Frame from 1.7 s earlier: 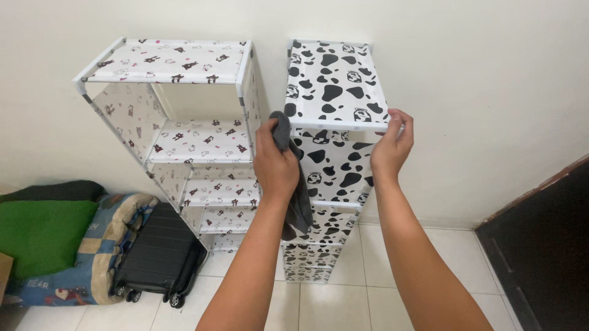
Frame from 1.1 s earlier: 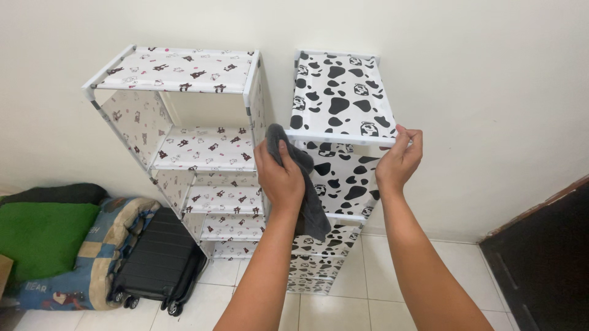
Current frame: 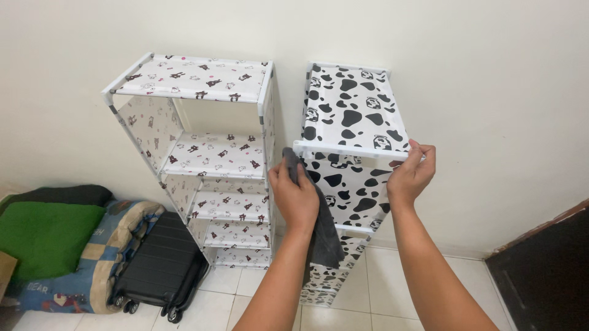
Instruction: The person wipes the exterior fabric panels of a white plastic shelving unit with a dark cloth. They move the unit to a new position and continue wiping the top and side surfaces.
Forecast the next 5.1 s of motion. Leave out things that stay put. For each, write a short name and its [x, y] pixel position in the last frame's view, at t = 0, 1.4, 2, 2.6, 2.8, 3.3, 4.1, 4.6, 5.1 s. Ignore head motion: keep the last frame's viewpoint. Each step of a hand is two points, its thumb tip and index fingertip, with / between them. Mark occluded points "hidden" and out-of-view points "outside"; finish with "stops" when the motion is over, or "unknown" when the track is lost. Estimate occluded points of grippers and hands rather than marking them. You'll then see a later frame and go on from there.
dark gray cloth: [324, 219] [309, 250] [315, 212] [306, 245] [301, 263] [306, 233] [314, 215] [368, 191] [316, 223]
cow-print shelving unit: [348, 200] [343, 201] [346, 203] [342, 202] [339, 205] [346, 200] [352, 199] [334, 204] [329, 198]
left hand: [299, 167]/[290, 159] [298, 213]/[287, 208] [301, 166]/[293, 162] [298, 210]/[290, 206] [295, 230]/[288, 226] [300, 193]/[293, 192] [308, 193]/[298, 180] [369, 206]/[372, 184] [359, 197]/[362, 172]
right hand: [418, 147]/[409, 148] [419, 149]/[410, 151] [420, 145]/[411, 150] [423, 148]/[412, 148] [424, 151]/[414, 151] [392, 204]/[394, 204] [380, 206]/[396, 206] [383, 208]/[391, 212] [371, 212]/[387, 208]

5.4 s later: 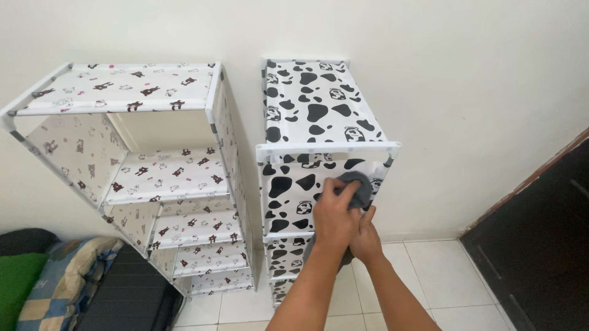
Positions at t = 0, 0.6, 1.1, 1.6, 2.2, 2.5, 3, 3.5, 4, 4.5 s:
dark gray cloth: [357, 191] [355, 205] [297, 215] [322, 198] [312, 201] [330, 229] [325, 219] [293, 229] [303, 232] [298, 255]
cow-print shelving unit: [308, 207] [311, 206] [326, 210] [333, 215] [334, 207] [335, 203] [318, 197] [318, 204] [325, 196] [323, 200]
left hand: [357, 207]/[355, 183] [349, 217]/[355, 197] [298, 227]/[295, 205] [320, 212]/[322, 190] [318, 215]/[311, 189] [313, 216]/[314, 188] [317, 233]/[332, 211] [295, 244]/[303, 219] [301, 234]/[306, 214] [299, 225]/[304, 211]
right hand: [349, 215]/[361, 207] [349, 217]/[357, 207] [358, 213]/[379, 212] [355, 207]/[378, 209] [355, 207]/[375, 207] [354, 208]/[375, 207] [353, 207]/[373, 206] [350, 209]/[370, 205] [354, 198]/[365, 195] [355, 180]/[362, 176]

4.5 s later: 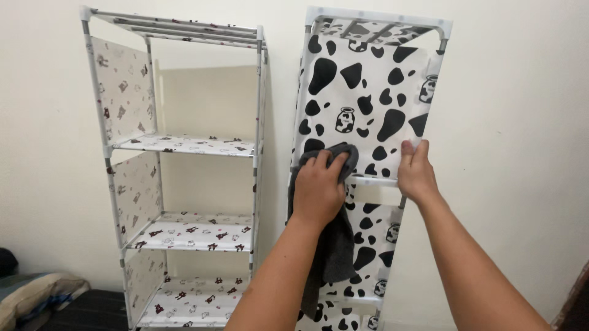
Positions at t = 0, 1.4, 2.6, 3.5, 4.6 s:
dark gray cloth: [335, 234] [343, 152] [354, 194] [334, 182] [348, 208]
cow-print shelving unit: [366, 188] [380, 148] [379, 165] [369, 162] [378, 163]
left hand: [338, 183]/[344, 155] [373, 93]/[374, 52] [381, 144]/[393, 113] [341, 125]/[332, 88] [350, 159]/[354, 124]
right hand: [407, 144]/[414, 151] [412, 160]/[403, 162] [411, 161]/[403, 164] stops

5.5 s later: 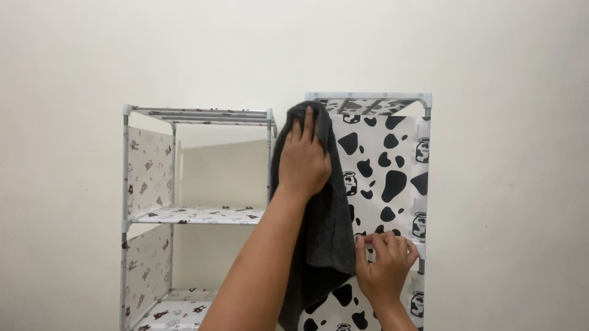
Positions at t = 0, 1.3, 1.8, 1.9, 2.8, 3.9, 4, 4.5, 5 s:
dark gray cloth: [322, 216] [326, 271] [345, 244] [353, 265] [379, 234] outside outside outside [325, 327]
cow-print shelving unit: [368, 225] [367, 240] [383, 236] [392, 239] [360, 230] [386, 256] [381, 257] [370, 255] [367, 255]
left hand: [324, 150]/[316, 116] [333, 216]/[351, 190] [354, 184]/[360, 153] [384, 215]/[380, 180] [407, 177]/[403, 160] [372, 256]/[370, 239] [368, 265]/[363, 240] [335, 272]/[335, 242] [312, 251]/[309, 218]
right hand: [359, 236]/[364, 246] [378, 251]/[375, 238] [407, 250]/[405, 242] [408, 248]/[405, 241] [410, 249]/[408, 244] [413, 252]/[406, 244] [412, 252]/[405, 246] stops

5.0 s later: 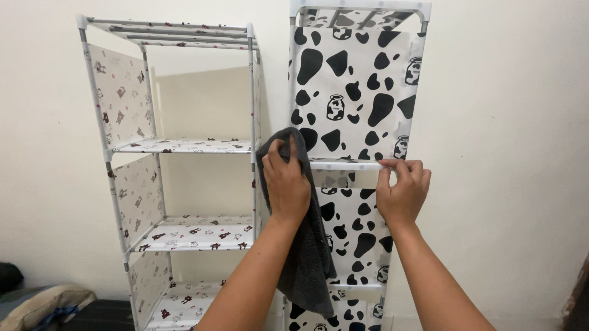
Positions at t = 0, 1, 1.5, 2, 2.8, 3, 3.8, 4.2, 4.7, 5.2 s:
dark gray cloth: [306, 234] [309, 216] [309, 215] [306, 211] [312, 245] [304, 244] [315, 241] [344, 214] [343, 202] [355, 182]
cow-print shelving unit: [348, 173] [346, 173] [350, 167] [346, 166] [349, 179] [347, 179] [349, 173] [357, 169] [365, 166] [343, 154]
left hand: [295, 170]/[292, 137] [296, 153]/[295, 122] [294, 160]/[294, 125] [293, 162]/[295, 127] [316, 182]/[317, 155] [304, 168]/[299, 152] [307, 171]/[300, 149] [332, 146]/[329, 122] [349, 133]/[358, 106] [378, 114]/[382, 95]
right hand: [387, 169]/[381, 166] [387, 168]/[381, 166] [498, 143]/[487, 140] [374, 170]/[382, 146] [375, 164]/[380, 168] [375, 165]/[381, 170] [381, 160]/[384, 165] [384, 161]/[386, 166] [386, 159]/[386, 164] [388, 157]/[388, 159]

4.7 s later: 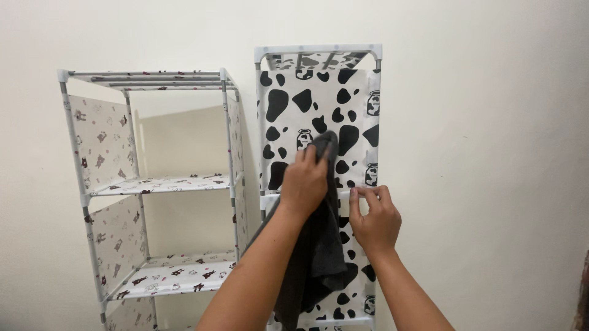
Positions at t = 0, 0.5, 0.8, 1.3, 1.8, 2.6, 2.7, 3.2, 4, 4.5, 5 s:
dark gray cloth: [318, 234] [328, 214] [333, 178] [334, 212] [340, 256] [282, 271] [290, 272] [284, 248] [278, 228] [277, 269] [278, 267]
cow-print shelving unit: [336, 198] [314, 188] [319, 189] [314, 197] [307, 202] [320, 202] [324, 203] [323, 199] [322, 197] [323, 204] [318, 223]
left hand: [318, 168]/[324, 143] [344, 149]/[345, 131] [335, 94]/[336, 74] [354, 152]/[364, 138] [346, 203]/[356, 183] [291, 204]/[288, 192] [294, 205]/[294, 192] [266, 191]/[262, 183] [262, 152]/[256, 157] [270, 202]/[273, 197] [270, 192]/[270, 191]
right hand: [355, 190]/[356, 194] [356, 188]/[358, 189] [353, 194]/[359, 188] [362, 207]/[362, 190] [383, 196]/[381, 192] [366, 180]/[371, 186] [365, 181]/[372, 185] [367, 183]/[370, 189] [368, 181]/[369, 186] [365, 185]/[371, 185] [347, 205]/[348, 177]

